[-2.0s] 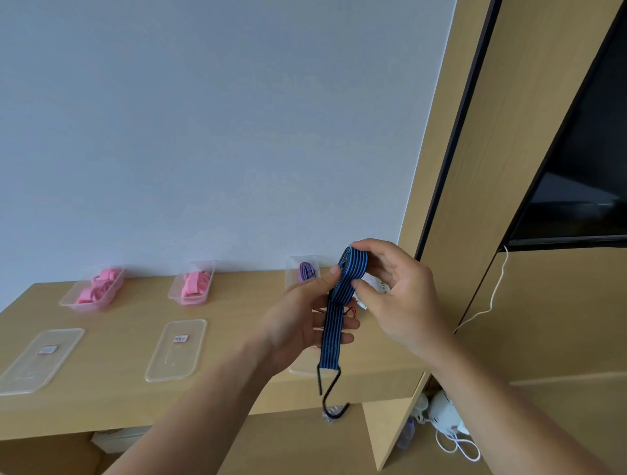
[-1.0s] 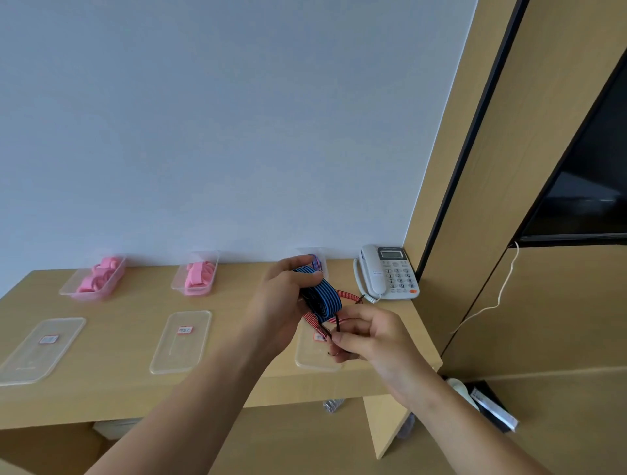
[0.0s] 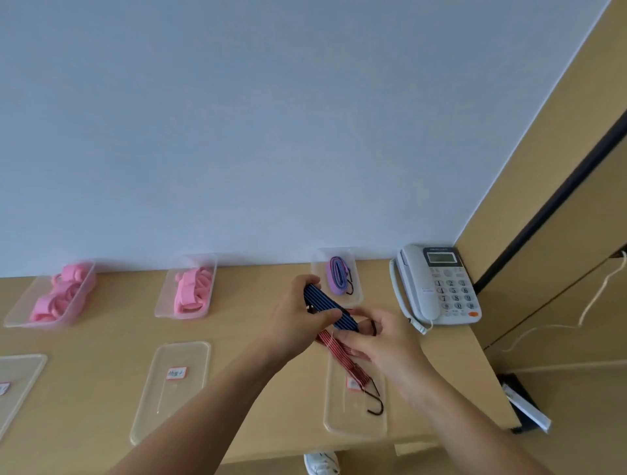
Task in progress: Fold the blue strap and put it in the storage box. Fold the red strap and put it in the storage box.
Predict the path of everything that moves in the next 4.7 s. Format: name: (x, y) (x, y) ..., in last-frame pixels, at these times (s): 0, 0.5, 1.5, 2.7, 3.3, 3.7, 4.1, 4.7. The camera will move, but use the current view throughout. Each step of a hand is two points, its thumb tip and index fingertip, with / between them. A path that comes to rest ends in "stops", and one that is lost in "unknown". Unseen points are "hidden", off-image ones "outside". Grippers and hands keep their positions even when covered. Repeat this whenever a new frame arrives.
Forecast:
blue striped strap with hooks: (330, 309) (333, 265) (325, 264) (326, 273) stops
red striped strap with hooks: (343, 356) (343, 356) (343, 356) (343, 338) (342, 340) (340, 326) (340, 315) (429, 288)
left hand: (336, 312)/(320, 278) (337, 282)/(331, 256) (326, 275)/(327, 264) (314, 336)/(317, 319) (308, 335)/(317, 324) (310, 325)/(319, 318) (317, 316)/(316, 313) (411, 331)/(398, 321)
right hand: (334, 331)/(341, 309) (333, 284)/(338, 283) (324, 275)/(336, 277) (369, 346)/(371, 339) (344, 359)/(357, 360) (356, 347)/(360, 343) (368, 333)/(369, 327) (430, 296)/(433, 294)

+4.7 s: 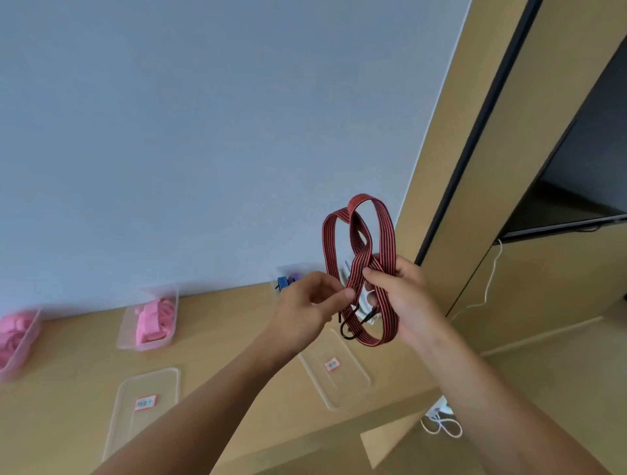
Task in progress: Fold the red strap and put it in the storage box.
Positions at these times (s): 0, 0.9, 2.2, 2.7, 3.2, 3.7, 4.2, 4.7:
red striped strap with hooks: (362, 264) (482, 457) (448, 370) (440, 365) (433, 374) (419, 379) (418, 364) (431, 359)
left hand: (352, 295)/(343, 293) (409, 326)/(421, 344) (419, 291)/(414, 308) (430, 356)/(401, 305) (396, 311)/(407, 335) (391, 306)/(409, 315) (383, 300)/(405, 304) (392, 282)/(381, 299)
right hand: (363, 272)/(365, 269) (436, 353)/(423, 333) (440, 304)/(434, 291) (412, 313)/(410, 281) (414, 315)/(427, 304) (409, 338)/(404, 339) (400, 342)/(413, 317) (410, 336)/(420, 305)

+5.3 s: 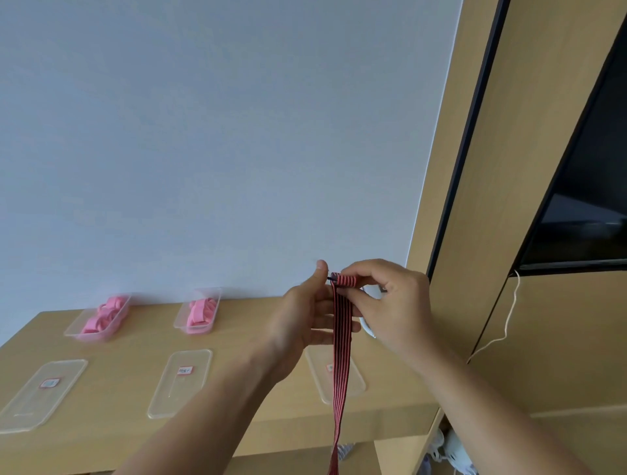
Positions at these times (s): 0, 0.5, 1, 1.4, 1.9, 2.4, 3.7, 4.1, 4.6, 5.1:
left hand: (322, 259)/(359, 298) (330, 273)/(353, 293) (330, 274)/(356, 287) (329, 281)/(353, 295) (335, 289)/(357, 311) (328, 274)/(355, 300) (335, 286)/(356, 298) (340, 286)/(359, 315) (337, 276)/(353, 316) (333, 280)/(347, 304)
right hand: (343, 285)/(341, 277) (369, 299)/(344, 290) (343, 294)/(331, 269) (339, 294)/(327, 285) (347, 285)/(344, 270) (357, 309)/(343, 295) (342, 306)/(335, 287) (349, 301)/(340, 278) (351, 296)/(345, 276) (345, 308)/(347, 296)

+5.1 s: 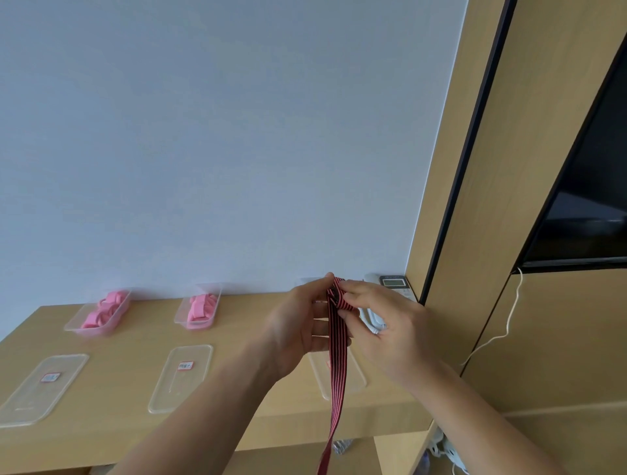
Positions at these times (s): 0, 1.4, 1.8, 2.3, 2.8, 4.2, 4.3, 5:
red striped strap with hooks: (338, 313) (348, 301) (342, 308) (335, 319) (333, 317) stops
left hand: (335, 277)/(349, 301) (349, 279)/(358, 314) (333, 269)/(358, 306) (329, 273)/(348, 292) (331, 283)/(349, 292) (328, 274)/(351, 314) (331, 277)/(350, 311) (337, 287)/(343, 294)
right hand: (348, 305)/(350, 294) (356, 288)/(352, 265) (355, 293)/(352, 274) (338, 323)/(334, 297) (336, 302)/(339, 264) (347, 306)/(348, 287) (345, 309)/(346, 294) (336, 315)/(334, 269)

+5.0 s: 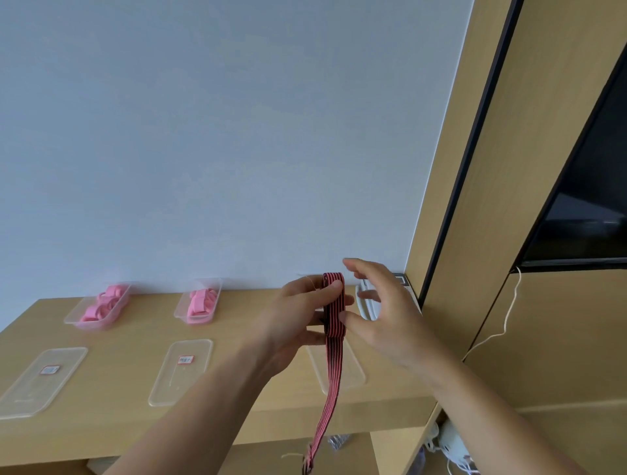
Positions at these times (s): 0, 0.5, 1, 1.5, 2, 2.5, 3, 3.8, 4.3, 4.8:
red striped strap with hooks: (334, 315) (343, 308) (346, 298) (337, 313) (334, 314) (338, 320) (350, 301) (336, 317) (338, 312) (350, 301)
left hand: (342, 282)/(347, 290) (348, 283)/(357, 302) (337, 271)/(354, 312) (336, 269)/(347, 292) (333, 282)/(341, 277) (346, 296)/(336, 283) (348, 284)/(355, 315) (333, 279)/(345, 291) (338, 297)/(345, 281) (351, 287)/(359, 301)
right hand: (341, 310)/(338, 265) (348, 308)/(342, 272) (353, 295)/(346, 261) (343, 308)/(341, 279) (342, 305)/(342, 294) (344, 309)/(338, 286) (356, 292)/(358, 262) (338, 320)/(340, 299) (338, 316)/(341, 269) (349, 306)/(354, 252)

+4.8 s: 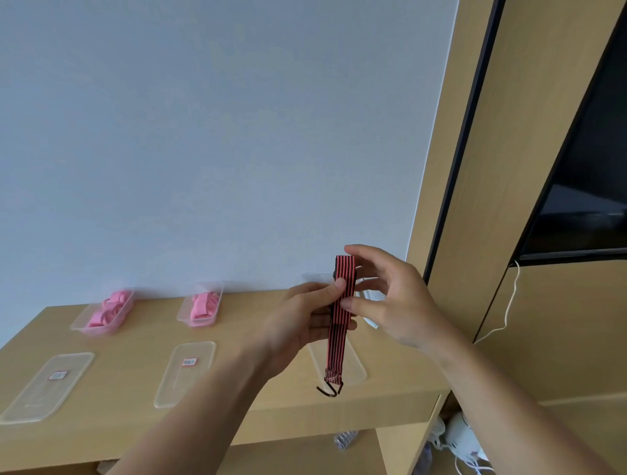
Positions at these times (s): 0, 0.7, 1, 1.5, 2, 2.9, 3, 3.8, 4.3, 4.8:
red striped strap with hooks: (342, 297) (337, 280) (329, 297) (320, 295) (310, 301) (269, 296) (266, 302) (303, 289) (306, 299) (306, 304)
left hand: (342, 283)/(351, 297) (320, 261)/(343, 303) (315, 258)/(342, 295) (324, 261)/(328, 280) (311, 278)/(317, 285) (267, 287)/(269, 279) (264, 295)/(266, 285) (298, 301)/(295, 291) (293, 305)/(295, 303) (293, 308)/(296, 300)
right hand: (341, 301)/(345, 249) (339, 285)/(345, 250) (334, 295)/(332, 270) (332, 309)/(324, 299) (322, 353)/(327, 314) (290, 321)/(279, 314) (285, 317)/(274, 308) (306, 298)/(302, 284) (318, 298)/(305, 300) (318, 300)/(311, 305)

